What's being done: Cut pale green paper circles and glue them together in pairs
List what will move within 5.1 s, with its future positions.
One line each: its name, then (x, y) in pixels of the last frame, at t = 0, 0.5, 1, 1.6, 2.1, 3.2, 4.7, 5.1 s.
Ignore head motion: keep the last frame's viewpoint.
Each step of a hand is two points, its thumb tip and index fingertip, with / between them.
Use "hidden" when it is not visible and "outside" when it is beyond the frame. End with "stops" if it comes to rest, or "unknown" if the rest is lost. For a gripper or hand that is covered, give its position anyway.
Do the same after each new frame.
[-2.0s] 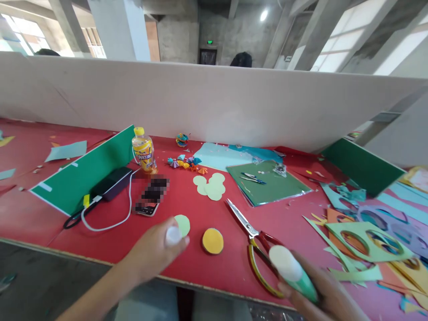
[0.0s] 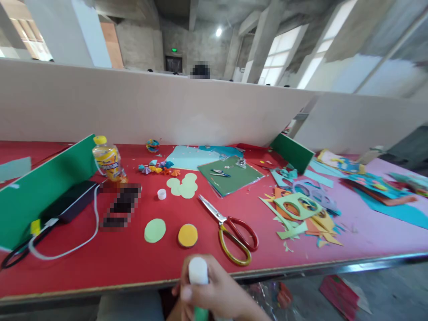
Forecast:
green and white glue stick: (199, 285) (196, 268) (204, 274) (189, 231) (190, 220) (187, 224) (201, 215) (208, 226)
right hand: (184, 289)/(189, 287) (176, 276)/(182, 272) (200, 282)/(185, 275) (184, 239)/(187, 233) (183, 228)/(188, 224) (182, 232)/(188, 229) (195, 223)/(200, 217) (203, 232)/(208, 228)

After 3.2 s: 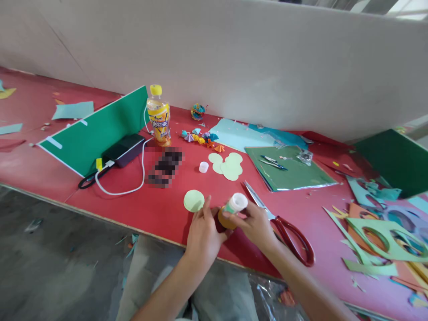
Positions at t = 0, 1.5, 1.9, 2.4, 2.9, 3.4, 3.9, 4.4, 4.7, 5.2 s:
green and white glue stick: (234, 205) (250, 201) (259, 217) (289, 175) (285, 177) (283, 177) (283, 177) (283, 177) (288, 177) (292, 178)
yellow-topped stack of paper circles: (226, 218) (232, 212) (232, 211) (232, 213) (232, 213) (232, 213) hidden hidden hidden hidden
pale green paper circle: (194, 201) (194, 201) (194, 201) (195, 207) (196, 205) (241, 204) (242, 208) (244, 208) (242, 209) (240, 212)
left hand: (227, 228)/(215, 195) (231, 224)/(227, 191) (233, 223)/(227, 190) (193, 219)/(197, 205) (190, 212)/(192, 212) (229, 211)/(242, 206) (236, 219)/(243, 216) (245, 223)/(244, 214) (265, 192)/(249, 170) (273, 189)/(257, 169)
right hand: (225, 211)/(229, 209) (239, 205)/(244, 200) (249, 219)/(253, 216) (280, 173)/(283, 173) (279, 175)/(281, 176) (278, 175)/(279, 174) (276, 175)/(278, 175) (276, 175)/(278, 175) (282, 173)/(282, 175) (287, 175)/(287, 174)

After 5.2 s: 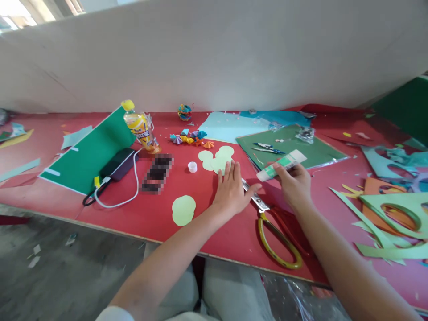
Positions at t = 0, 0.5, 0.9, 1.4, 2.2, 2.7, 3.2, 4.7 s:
green and white glue stick: (281, 165) (236, 198) (223, 193) (217, 206) (229, 195) (222, 226) (244, 217) (299, 181)
pale green paper circle: (216, 212) (207, 217) (207, 217) (207, 217) (207, 217) (207, 217) (207, 217) hidden
pale green paper circle: (184, 210) (186, 211) (188, 211) (189, 211) (187, 208) (188, 208) (188, 207) (223, 221)
left hand: (259, 181)/(243, 162) (181, 207)/(184, 199) (186, 207)/(183, 195) (186, 206)/(183, 195) (186, 205)/(182, 193) (185, 205)/(182, 193) (185, 205)/(183, 195) (222, 233)/(233, 227)
right hand: (274, 164)/(277, 162) (220, 196)/(229, 204) (208, 194)/(218, 202) (202, 199)/(210, 204) (215, 199)/(223, 207) (203, 227)/(215, 232) (225, 218)/(232, 226) (301, 163)/(307, 175)

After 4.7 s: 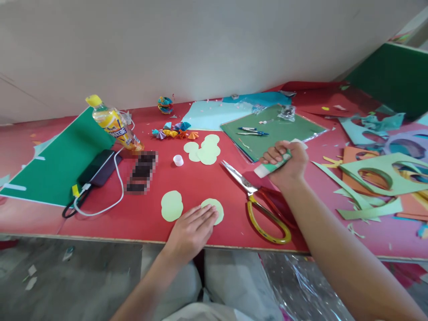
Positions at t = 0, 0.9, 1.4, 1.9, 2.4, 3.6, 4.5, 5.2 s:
green and white glue stick: (280, 160) (289, 161) (291, 163) (261, 175) (216, 187) (224, 187) (230, 184) (278, 156)
pale green paper circle: (212, 211) hidden hidden (216, 194) stops
pale green paper circle: (172, 206) (172, 206) (172, 206) (172, 206) (178, 203) (175, 202) (170, 207) (202, 183)
left hand: (211, 223)/(221, 215) (242, 191)/(222, 167) (245, 185)/(222, 164) (186, 174)/(193, 170) (180, 209)/(176, 191) (179, 208)/(175, 190) (170, 210)/(173, 201) (195, 194)/(204, 178)
right hand: (280, 141)/(286, 153) (293, 141)/(298, 153) (302, 144)/(305, 154) (245, 168)/(255, 176) (201, 190)/(211, 196) (207, 193)/(213, 199) (215, 181)/(223, 187) (270, 149)/(279, 158)

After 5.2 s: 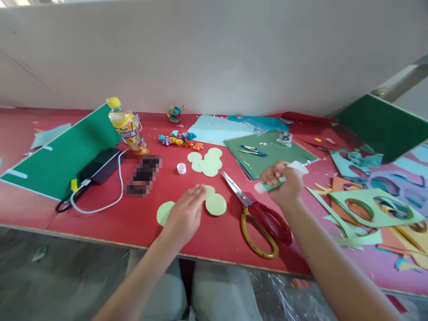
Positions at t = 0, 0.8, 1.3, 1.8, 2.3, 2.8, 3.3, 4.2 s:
green and white glue stick: (280, 177) (284, 176) (284, 175) (288, 175) (286, 177) (230, 201) (207, 207) (228, 185)
pale green paper circle: (207, 193) (221, 203) (221, 202) (219, 210) (216, 218) (213, 228) stops
pale green paper circle: (166, 213) (166, 213) (166, 213) (166, 213) (166, 213) (171, 212) (171, 231) (171, 231)
left hand: (198, 203)/(208, 188) (215, 212)/(222, 201) (218, 216)/(222, 204) (246, 188)/(226, 168) (242, 182)/(220, 168) (173, 210)/(173, 198) (174, 248)/(168, 220) (169, 245)/(169, 223)
right hand: (273, 170)/(281, 180) (279, 161)/(284, 172) (279, 160)/(283, 172) (285, 162)/(289, 172) (284, 164)/(289, 173) (212, 209)/(222, 216) (192, 209)/(202, 213) (212, 188)/(220, 195)

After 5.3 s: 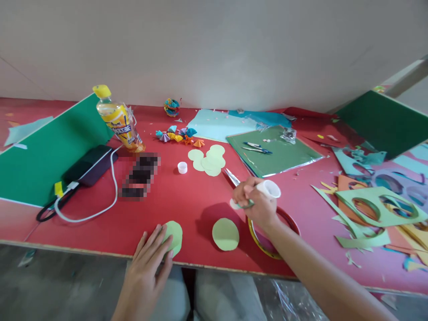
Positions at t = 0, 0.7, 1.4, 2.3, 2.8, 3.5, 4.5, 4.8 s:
green and white glue stick: (257, 196) (238, 241) (260, 236) (319, 221) (321, 223) (326, 226) (223, 207) (225, 203)
pale green paper circle: (172, 238) (173, 238) (174, 235) (229, 236) (228, 236) hidden (211, 218) (211, 218)
left hand: (167, 255)/(174, 238) (172, 253)/(177, 238) (167, 252)/(176, 232) (231, 252)/(236, 231) (232, 252)/(240, 232) (262, 227)/(244, 196) (182, 273)/(179, 237) (181, 267)/(180, 235)
right hand: (240, 191)/(248, 202) (216, 242)/(228, 247) (241, 238)/(246, 250) (321, 204)/(321, 220) (322, 205)/(323, 221) (327, 211)/(329, 225) (204, 206)/(214, 214) (205, 200)/(215, 209)

